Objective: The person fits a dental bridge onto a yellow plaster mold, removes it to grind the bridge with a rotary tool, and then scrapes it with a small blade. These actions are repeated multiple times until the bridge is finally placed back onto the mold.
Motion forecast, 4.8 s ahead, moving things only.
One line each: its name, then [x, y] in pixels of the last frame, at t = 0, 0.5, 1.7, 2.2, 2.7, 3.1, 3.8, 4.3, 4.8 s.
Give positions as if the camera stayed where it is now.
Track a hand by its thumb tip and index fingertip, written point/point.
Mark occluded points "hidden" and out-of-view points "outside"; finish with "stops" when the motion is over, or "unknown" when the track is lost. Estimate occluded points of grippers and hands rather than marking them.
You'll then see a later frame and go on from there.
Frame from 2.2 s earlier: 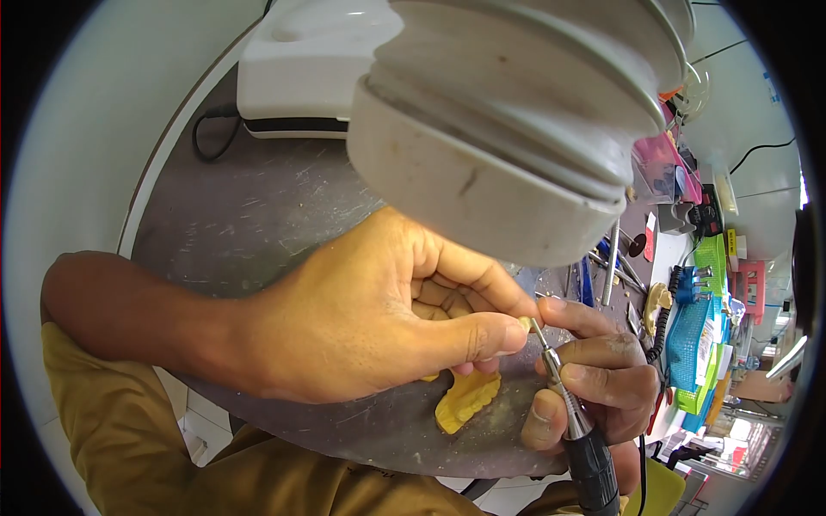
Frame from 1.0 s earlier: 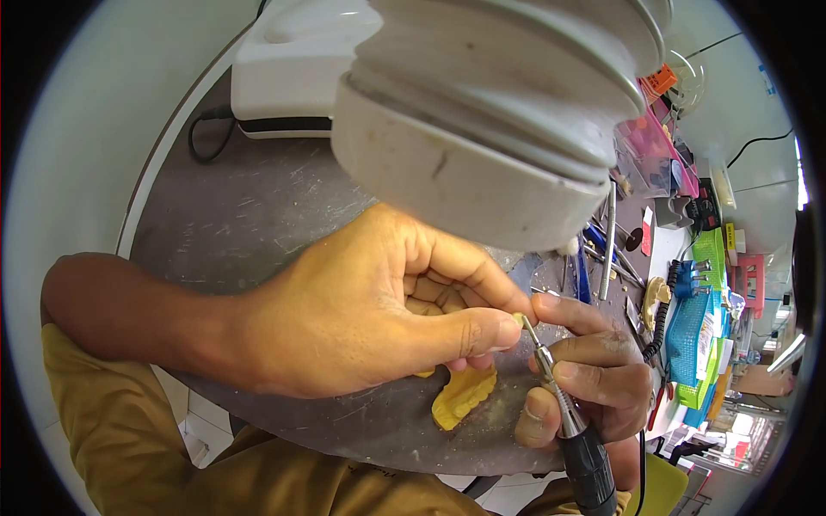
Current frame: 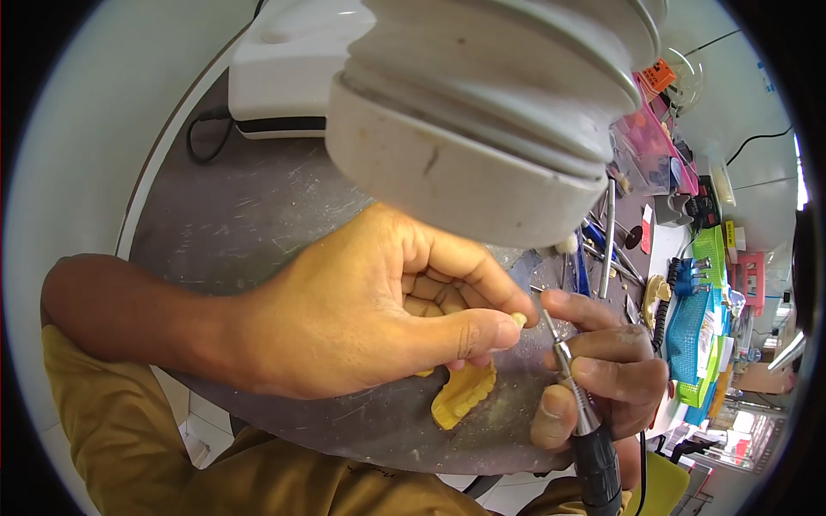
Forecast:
small ivory dental bridge: [519, 319] [519, 313] [484, 352] [482, 351] [481, 349] [479, 347] [472, 344] hidden hidden
black and silver rotary tool: [590, 430] [720, 377] [608, 351] stops
small thin dark blade: [524, 271] [524, 271] [524, 271] [524, 271] [524, 271] [524, 271] [524, 271] [581, 291] [572, 326]
left hand: [512, 331]/[523, 314] [512, 333]/[525, 297] [459, 350]/[503, 328] [444, 350]/[509, 337] [441, 343]/[476, 335] [442, 342]/[470, 330] [433, 335]/[457, 325] [434, 335]/[453, 327] [443, 340]/[456, 333]
right hand: [517, 397]/[576, 360] [725, 327]/[695, 339] [423, 416]/[504, 337] [421, 418]/[502, 337] [419, 418]/[501, 337] [420, 419]/[501, 338] [553, 278]/[539, 244] [596, 285]/[595, 272] [576, 330]/[584, 315]

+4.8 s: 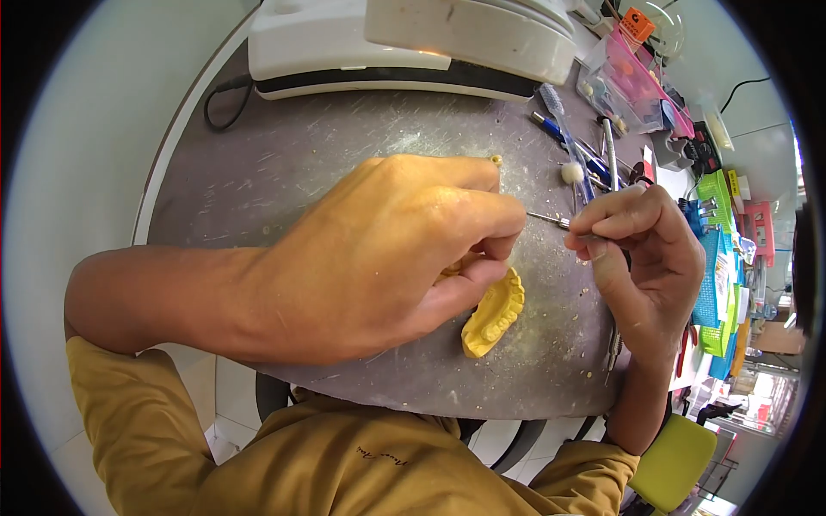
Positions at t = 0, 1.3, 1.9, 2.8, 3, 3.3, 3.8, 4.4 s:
small ivory dental bridge: hidden [507, 246] [522, 266] [531, 261] [536, 258] [502, 248] [497, 257] [496, 255]
yellow plaster dental mold: [496, 308] [517, 248] [528, 252] [530, 239] [528, 240] [506, 271] [496, 294] [494, 298]
small thin dark blade: [590, 236] [564, 332] [536, 300] [643, 255] [639, 242] [620, 259] [588, 270] [550, 307]
left hand: [468, 261]/[480, 249] [501, 273]/[543, 214] [499, 270]/[549, 225] [506, 266]/[552, 212] [511, 270]/[552, 212] [502, 269]/[517, 226] [479, 272]/[500, 242] [485, 270]/[497, 249]
right hand: [595, 244]/[599, 223] [576, 325]/[573, 319] [546, 322]/[555, 305] [633, 255]/[638, 241] [632, 250]/[649, 224] [615, 263]/[620, 240] [598, 275]/[599, 252] [572, 304]/[566, 286]

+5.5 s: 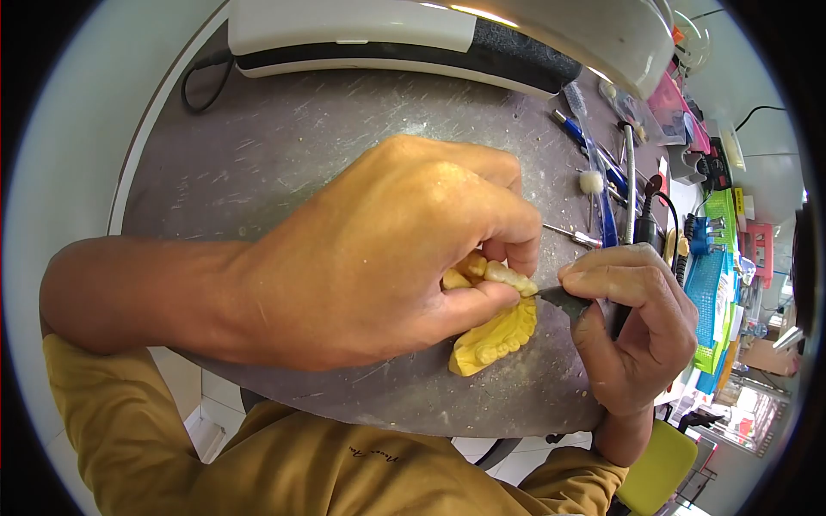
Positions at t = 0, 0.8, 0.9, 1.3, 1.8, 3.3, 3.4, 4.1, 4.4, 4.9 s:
small ivory dental bridge: [511, 279] [512, 278] [511, 277] [512, 277] [512, 277] [496, 269] [496, 270] [504, 283] [500, 287] [510, 280]
yellow plaster dental mold: [498, 324] [499, 324] [499, 324] [499, 324] [499, 321] [489, 337] [488, 337] [488, 337] [485, 340] [500, 332]
small thin dark blade: [563, 301] [555, 302] [555, 302] [550, 305] [557, 291] [554, 288] [553, 286] [558, 289] [557, 288] [551, 285]
left hand: [484, 284]/[499, 260] [485, 282]/[501, 258] [485, 282]/[501, 258] [484, 284]/[502, 260] [492, 283]/[517, 254] [496, 273]/[479, 253] [493, 274]/[476, 254] [491, 280]/[474, 259] [488, 287]/[471, 264] [498, 281]/[497, 264]
right hand: [583, 298]/[579, 273] [582, 304]/[574, 279] [584, 309]/[574, 282] [580, 310]/[569, 282] [571, 301]/[568, 265] [554, 289]/[552, 262] [550, 287]/[550, 260] [545, 289]/[552, 266] [544, 285]/[553, 266] [504, 358]/[531, 321]

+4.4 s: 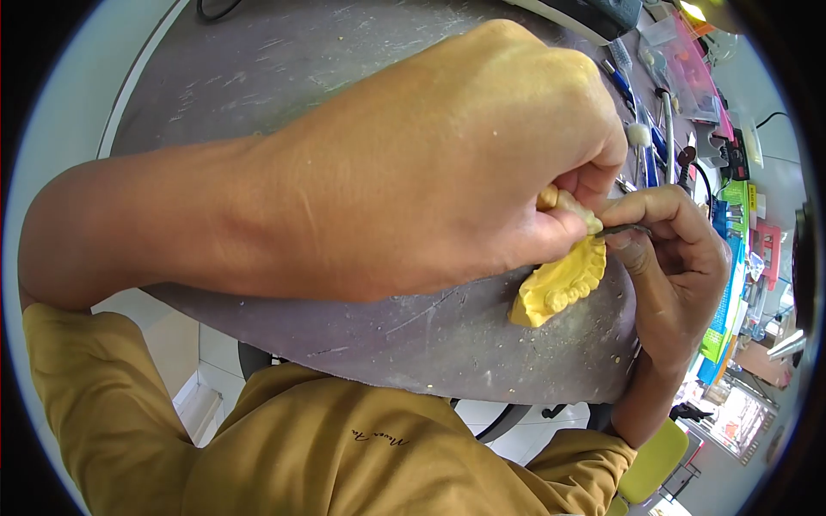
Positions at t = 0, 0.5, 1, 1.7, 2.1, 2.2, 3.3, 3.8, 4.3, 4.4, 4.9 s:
small thin dark blade: [622, 230] [624, 222] [624, 222] [628, 237] [624, 235] [619, 232] [611, 234] [618, 222] [604, 230] stops
left hand: [569, 211]/[545, 185] [566, 213]/[567, 193] [569, 207]/[568, 192] [558, 210]/[561, 190] [551, 205]/[553, 190] [555, 206]/[558, 191] [593, 220]/[595, 200] [575, 213]/[569, 191] [548, 208]/[550, 187] [551, 209]/[553, 188] [544, 213]/[547, 194]
right hand: [604, 228]/[611, 209] [561, 308]/[596, 264] [572, 326]/[614, 260] [622, 241]/[632, 223] [632, 238]/[645, 214] [628, 239]/[644, 215] [617, 244]/[632, 218] [610, 242]/[621, 208] [601, 235]/[612, 213] stops

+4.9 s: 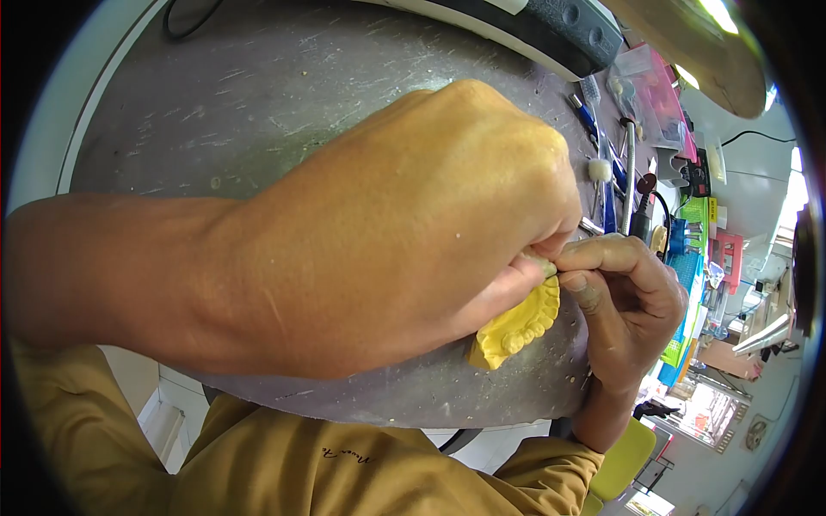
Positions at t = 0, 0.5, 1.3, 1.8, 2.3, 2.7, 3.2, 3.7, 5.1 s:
small ivory dental bridge: [543, 264] [535, 260] [609, 268] [596, 176] [589, 205] [590, 205] [591, 208] stops
black and silver rotary tool: [640, 227] [640, 227] [705, 314] [684, 332] [649, 347] stops
left hand: [501, 259]/[504, 242] [523, 258]/[539, 244] [604, 277]/[599, 263] [591, 189]/[590, 177] [590, 216]/[581, 199] [595, 220]/[583, 190] [601, 220]/[588, 194] [598, 223]/[585, 196] [590, 218]/[581, 204]
right hand: [558, 269]/[566, 255] [663, 210]/[688, 167] [711, 323]/[691, 306] [622, 273]/[682, 225] [576, 297]/[652, 265] [572, 296]/[644, 263] [566, 299]/[636, 266] [569, 302]/[634, 268] [570, 307]/[637, 269]

